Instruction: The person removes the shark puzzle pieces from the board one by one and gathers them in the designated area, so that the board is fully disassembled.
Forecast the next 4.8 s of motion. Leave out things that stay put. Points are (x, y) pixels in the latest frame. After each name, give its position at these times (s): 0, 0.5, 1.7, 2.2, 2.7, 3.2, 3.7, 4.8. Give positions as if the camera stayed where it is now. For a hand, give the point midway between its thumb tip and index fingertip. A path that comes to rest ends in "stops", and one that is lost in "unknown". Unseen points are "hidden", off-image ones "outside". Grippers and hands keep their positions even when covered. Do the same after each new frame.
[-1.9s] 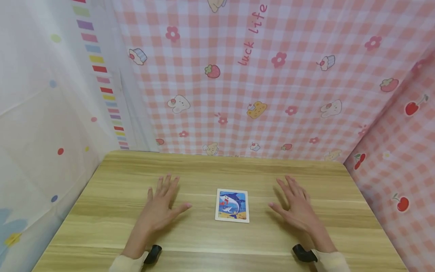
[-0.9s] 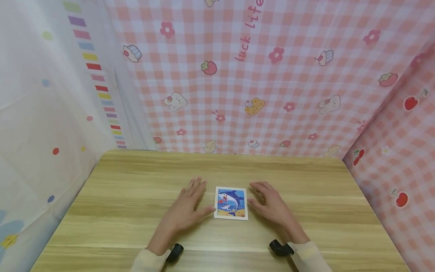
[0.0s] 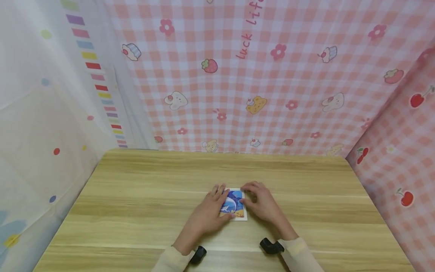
light blue corner puzzle piece: (239, 194) (239, 194) (239, 194) (239, 194) (239, 194) (238, 194) (240, 194) (278, 183)
left hand: (230, 198) (234, 206) (232, 207) unknown
right hand: (238, 192) (238, 193) (237, 193) (238, 194) (238, 193) (236, 192) (240, 190) (277, 179)

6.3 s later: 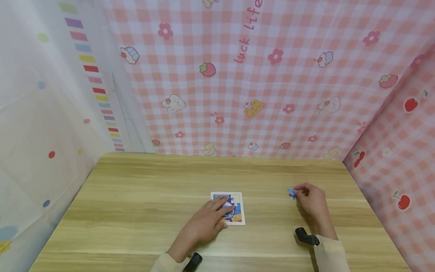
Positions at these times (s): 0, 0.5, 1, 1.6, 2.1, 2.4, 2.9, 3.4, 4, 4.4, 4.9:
right hand: (291, 188) (285, 183) (273, 183) (254, 187) (241, 191) (235, 192) (230, 195) (228, 196) (228, 195) (228, 193) (232, 192)

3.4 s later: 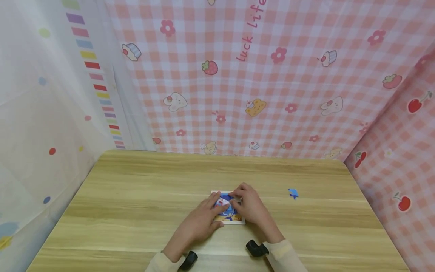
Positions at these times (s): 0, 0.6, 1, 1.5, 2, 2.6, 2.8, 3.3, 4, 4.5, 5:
dark blue shark-back puzzle piece: (227, 196) (227, 197) (228, 196) (232, 194) (245, 188) (262, 184) (268, 185) (278, 186) (280, 191) stops
right hand: (229, 195) (228, 194) (228, 192) (233, 191) (247, 186) (263, 182) (269, 182) (279, 183) (281, 187) stops

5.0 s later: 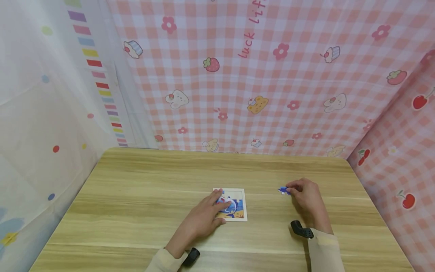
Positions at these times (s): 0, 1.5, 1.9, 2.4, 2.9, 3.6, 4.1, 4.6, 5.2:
right hand: (284, 186) (258, 179) (249, 182) (234, 186) (225, 190) (222, 192) stops

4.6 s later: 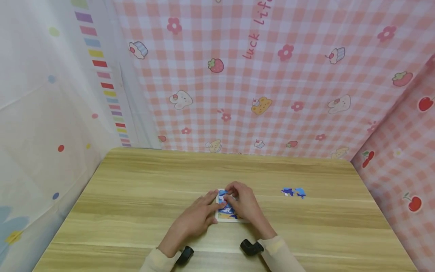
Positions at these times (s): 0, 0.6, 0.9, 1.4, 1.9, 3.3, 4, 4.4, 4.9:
blue and white shark-head puzzle piece: (223, 194) (223, 195) (226, 195) (237, 195) (252, 190) (274, 191) stops
right hand: (224, 191) (224, 191) (226, 191) (237, 190) (252, 185) (274, 185) (274, 187) (273, 187) (273, 183)

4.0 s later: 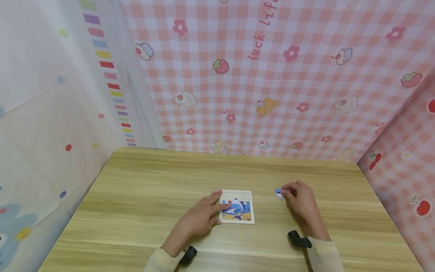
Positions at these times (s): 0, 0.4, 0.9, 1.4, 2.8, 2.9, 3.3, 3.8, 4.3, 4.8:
blue shark-tail edge puzzle piece: (245, 207) (245, 207) (245, 207) (245, 207) (245, 207) (245, 207) (246, 206) (246, 206) (247, 206) (255, 200)
right hand: (278, 188) (278, 189) (277, 184) (267, 186) (245, 202) (245, 203) (245, 203) (246, 202) (247, 201) (256, 196)

